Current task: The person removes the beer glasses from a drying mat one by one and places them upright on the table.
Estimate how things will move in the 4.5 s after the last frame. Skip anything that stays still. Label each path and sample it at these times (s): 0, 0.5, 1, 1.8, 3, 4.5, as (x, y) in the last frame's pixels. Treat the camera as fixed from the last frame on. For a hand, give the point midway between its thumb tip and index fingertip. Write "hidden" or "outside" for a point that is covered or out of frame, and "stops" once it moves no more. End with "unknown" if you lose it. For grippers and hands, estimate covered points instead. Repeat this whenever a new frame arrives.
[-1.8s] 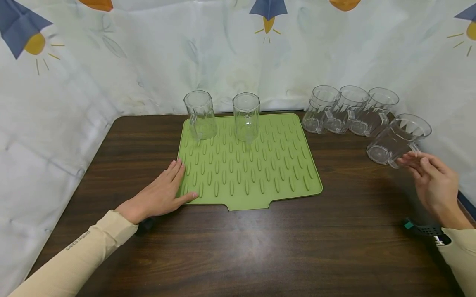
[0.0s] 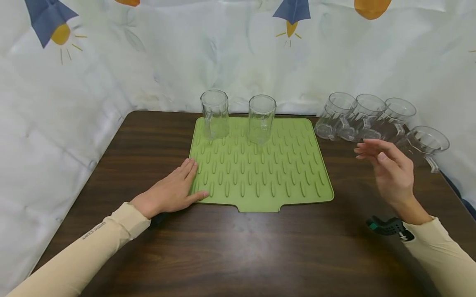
right hand: (369, 146) (337, 140) (309, 135) (283, 129) (259, 136) (260, 137)

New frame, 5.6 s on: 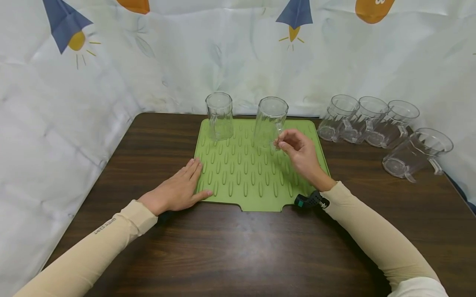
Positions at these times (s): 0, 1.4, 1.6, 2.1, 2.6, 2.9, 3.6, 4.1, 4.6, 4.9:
clear beer mug with handle: (270, 123) (283, 133) (286, 134) (290, 135) (296, 137) (296, 137) (294, 140) (292, 143) stops
right hand: (273, 141) (289, 154) (291, 155) (295, 157) (299, 159) (298, 160) (292, 164) (287, 169) (286, 173) (286, 174)

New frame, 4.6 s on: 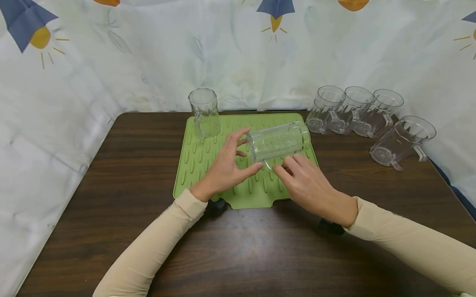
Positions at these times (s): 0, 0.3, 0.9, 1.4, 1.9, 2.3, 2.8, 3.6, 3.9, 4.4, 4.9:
clear beer mug with handle: (278, 141) (278, 142) (279, 143) (275, 141) (272, 139) (268, 137) (267, 135) (267, 133) (269, 132) (272, 132) (275, 135)
left hand: (250, 146) (252, 147) (253, 148) (250, 149) (245, 146) (242, 145) (241, 143) (242, 141) (243, 140) (246, 140) (247, 142)
right hand: (274, 169) (273, 171) (274, 172) (273, 172) (275, 165) (289, 151) (295, 148) (287, 150) (290, 149) (294, 148) (294, 152)

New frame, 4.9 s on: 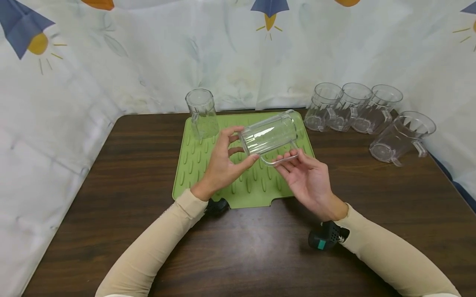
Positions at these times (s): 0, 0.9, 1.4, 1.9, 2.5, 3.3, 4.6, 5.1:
clear beer mug with handle: (271, 134) (282, 128) (289, 127) (305, 127) (320, 126) (343, 128) (360, 142) (363, 141)
left hand: (243, 142) (231, 144) (212, 156) (196, 164) (187, 172) unknown
right hand: (290, 151) (303, 145) (314, 141) (325, 139) (339, 135) (358, 136) (367, 151) (367, 152)

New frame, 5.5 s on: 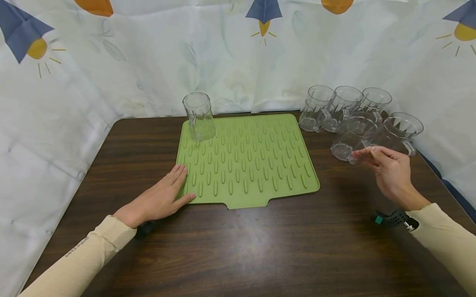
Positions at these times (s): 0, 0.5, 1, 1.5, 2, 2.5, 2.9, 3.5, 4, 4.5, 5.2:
right hand: (362, 150) (366, 149) (366, 147) (375, 144) (386, 131) (383, 113) (347, 109) (306, 111) (275, 115) (249, 119) (218, 123)

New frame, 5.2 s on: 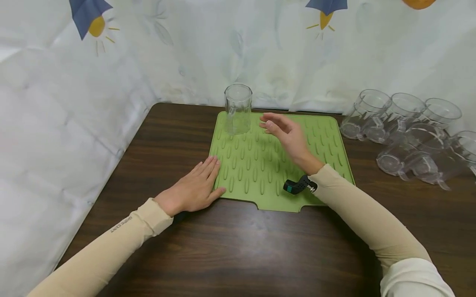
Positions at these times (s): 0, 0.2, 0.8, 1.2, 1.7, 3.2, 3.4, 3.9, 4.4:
clear beer mug with handle: (238, 109) (238, 109) (238, 109) (238, 109) (238, 109) (240, 112) (239, 113) (247, 112) (258, 114)
right hand: (259, 118) (253, 119) (238, 120) (231, 117) (222, 117) (228, 122) (230, 123) (240, 125) (257, 126)

